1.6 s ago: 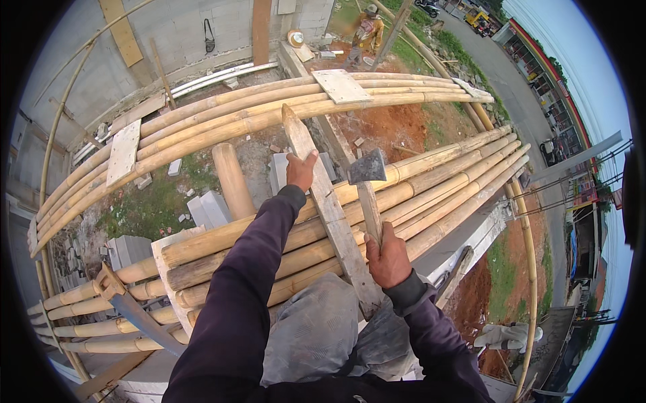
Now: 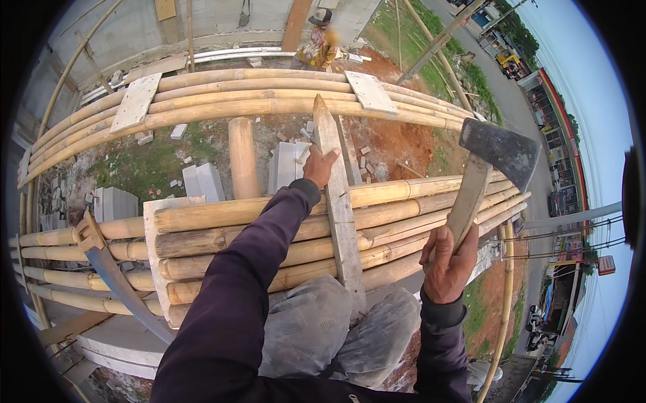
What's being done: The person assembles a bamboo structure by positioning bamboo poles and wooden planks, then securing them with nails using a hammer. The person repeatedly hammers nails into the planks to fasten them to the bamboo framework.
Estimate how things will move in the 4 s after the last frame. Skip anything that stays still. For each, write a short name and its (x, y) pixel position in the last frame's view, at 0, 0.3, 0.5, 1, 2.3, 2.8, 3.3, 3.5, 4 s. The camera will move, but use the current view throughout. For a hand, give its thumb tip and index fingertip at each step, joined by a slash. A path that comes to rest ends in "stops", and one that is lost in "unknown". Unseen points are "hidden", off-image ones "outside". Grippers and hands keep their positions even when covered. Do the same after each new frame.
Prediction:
hatchet with wooden handle: (478, 176) (358, 212) (547, 177) (545, 192) (391, 304) (403, 310) (433, 255) (411, 226) (397, 233)
left hand: (337, 152)/(319, 152) (338, 152)/(320, 154) (337, 150)/(320, 152) (337, 151)/(320, 151) (381, 304)/(389, 298) (371, 325)/(378, 317) (392, 279)/(402, 274) (364, 235)/(365, 232) (344, 219)/(348, 216)
right hand: (449, 233)/(454, 229) (377, 246)/(390, 241) (490, 231)/(481, 219) (467, 240)/(464, 229) (380, 311)/(380, 316) (386, 318)/(388, 316) (410, 286)/(412, 283) (396, 250)/(393, 253) (388, 260)/(398, 252)

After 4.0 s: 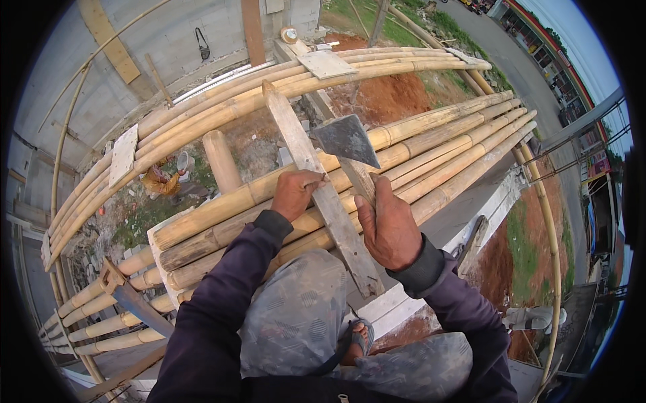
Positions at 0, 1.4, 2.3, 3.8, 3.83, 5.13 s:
hatchet with wooden handle: (357, 169) (354, 189) (519, 144) (363, 191) (371, 188) (393, 306)
left hand: (319, 182)/(323, 179) (263, 178)/(254, 189) (262, 178)/(254, 189) (259, 177)/(252, 186) (259, 176)/(251, 186) (240, 170)/(231, 171)
right hand: (358, 202)/(369, 189) (373, 218)/(383, 201) (412, 180)/(424, 167) (373, 219)/(384, 214) (379, 218)/(389, 214) (445, 272)/(443, 272)

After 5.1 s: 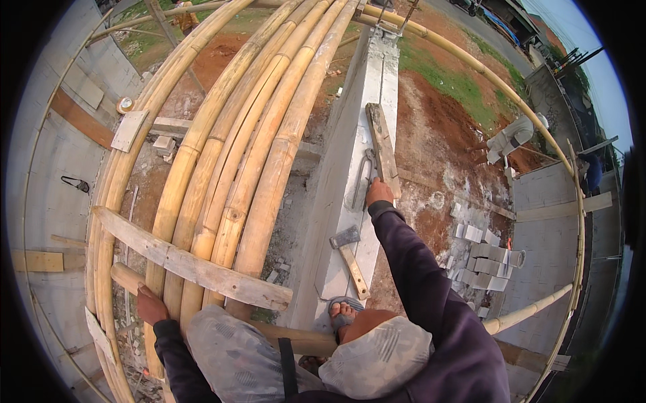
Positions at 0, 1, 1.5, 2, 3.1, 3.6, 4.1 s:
hatchet with wooden handle: (350, 258) (350, 258) (342, 230) (187, 271) (183, 269) (201, 265) (188, 274)
left hand: (140, 284)/(142, 287) (209, 267)/(208, 250) (189, 263)/(190, 261) (189, 265)/(189, 263) (170, 280)/(148, 277) stops
right hand: (375, 185)/(375, 186) (309, 244)/(317, 230) (341, 247)/(340, 228) (219, 282)/(207, 261) (217, 282)/(207, 259) (241, 267)/(234, 252) (231, 276)/(229, 261)

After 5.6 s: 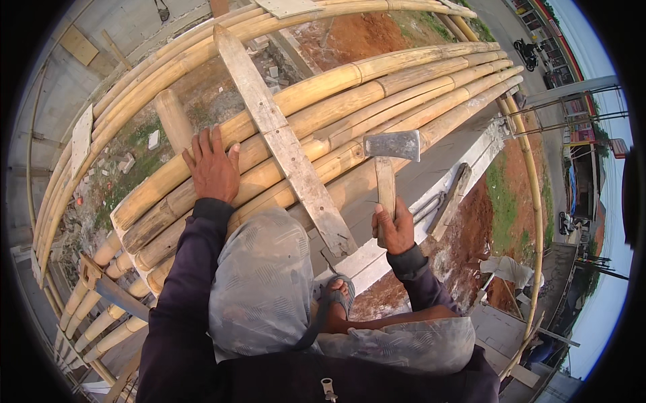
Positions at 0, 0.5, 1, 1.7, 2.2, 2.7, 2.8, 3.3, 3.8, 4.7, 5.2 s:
hatchet with wooden handle: (387, 173) (378, 260) (375, 265) stops
metal pincers: (428, 209) (428, 209) (443, 210) (374, 249) (335, 242) (361, 240) (367, 238) (402, 179) (425, 226) (434, 230) (440, 233)
short weathered wooden plank: (450, 201) (450, 201) (450, 201) (450, 201) (450, 201) (450, 201) (450, 201) (450, 201) (450, 201) (460, 168) (397, 119)
left hand: (233, 146)/(216, 126) (225, 144)/(210, 125) (220, 141)/(206, 122) (315, 137)/(303, 137) (321, 139)/(311, 139) (314, 143)/(312, 147) (315, 142)/(315, 142) (311, 142)/(306, 144) (300, 138)/(293, 138) (334, 138)/(325, 132) (396, 132)/(393, 142)
right hand: (377, 209)/(380, 213) (361, 277)/(369, 282) (409, 213)/(422, 223) (415, 262)/(402, 243) (412, 237)/(400, 227) (434, 244)/(410, 232) (430, 247)/(407, 236) (433, 209)/(424, 186) (395, 240)/(408, 241) (453, 230)/(439, 207) (390, 246)/(407, 246)

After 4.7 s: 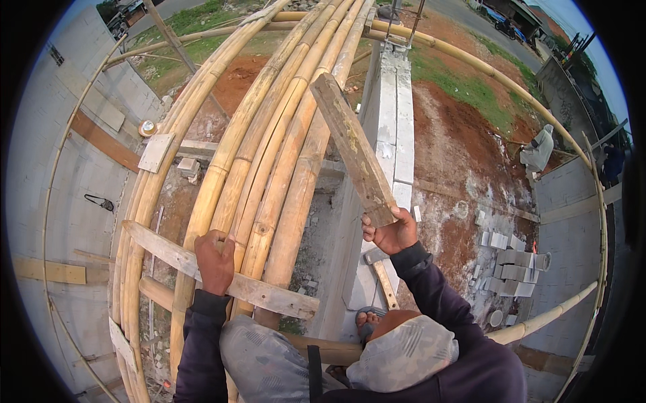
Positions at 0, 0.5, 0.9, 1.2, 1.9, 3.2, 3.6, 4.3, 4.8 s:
hatchet with wooden handle: (383, 276) (383, 276) (383, 276) (383, 276) (384, 266) (405, 203) (415, 199) (516, 266) (497, 213)
metal pincers: (386, 220) (383, 223) (387, 217) (393, 225) (393, 223) (398, 201) (423, 224) (488, 293) (500, 264)
short weathered wooden plank: (353, 149) (251, 187) (254, 202) (255, 208) (258, 207) (198, 201) (199, 201) (209, 212) (204, 226)
left hand: (234, 241)/(227, 241) (248, 206)/(263, 207) (247, 206)/(265, 209) (254, 214)/(264, 215) (249, 214)/(263, 213) (199, 235)/(192, 217) (197, 240)/(181, 224) (209, 255)/(195, 234) (206, 265)/(190, 242)
right hand: (394, 208)/(367, 199) (379, 253)/(394, 239) (391, 242)/(402, 234) (386, 249)/(401, 248) (380, 275)/(398, 259) (397, 213)/(408, 209) (411, 211)/(415, 206) (501, 301)/(497, 282) (492, 255)/(483, 254)

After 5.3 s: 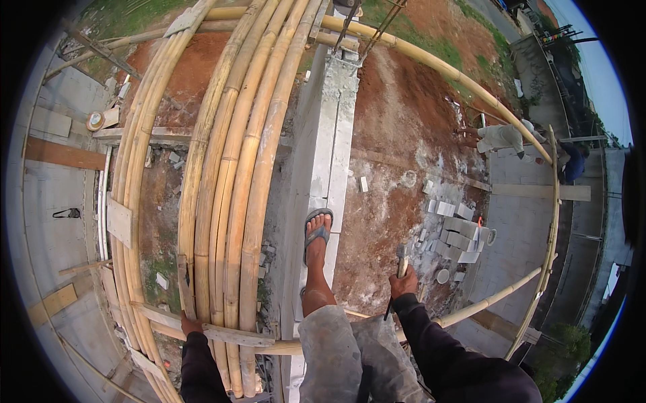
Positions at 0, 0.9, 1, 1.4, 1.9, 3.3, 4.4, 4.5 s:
hatchet with wooden handle: (402, 264) (390, 116) (378, 110) (343, 97) (312, 85) (285, 40) stops
metal pincers: (391, 302) (420, 146) (402, 136) (356, 121) (314, 109) (309, 56) (312, 48) (312, 48)
short weathered wooden plank: (187, 290) (238, 141) (239, 146) (196, 111) (217, 65) (289, 3) stops
left hand: (197, 322)/(181, 309) (239, 173)/(220, 158) (238, 178)/(219, 162) (204, 141)/(186, 132) (221, 77)/(213, 81) (272, 10)/outside (256, 11)/outside (256, 11)/outside
right hand: (392, 276)/(399, 272) (393, 127)/(393, 122) (381, 123)/(384, 124) (339, 110)/(345, 113) (305, 97)/(312, 93) (289, 52)/(292, 43) stops

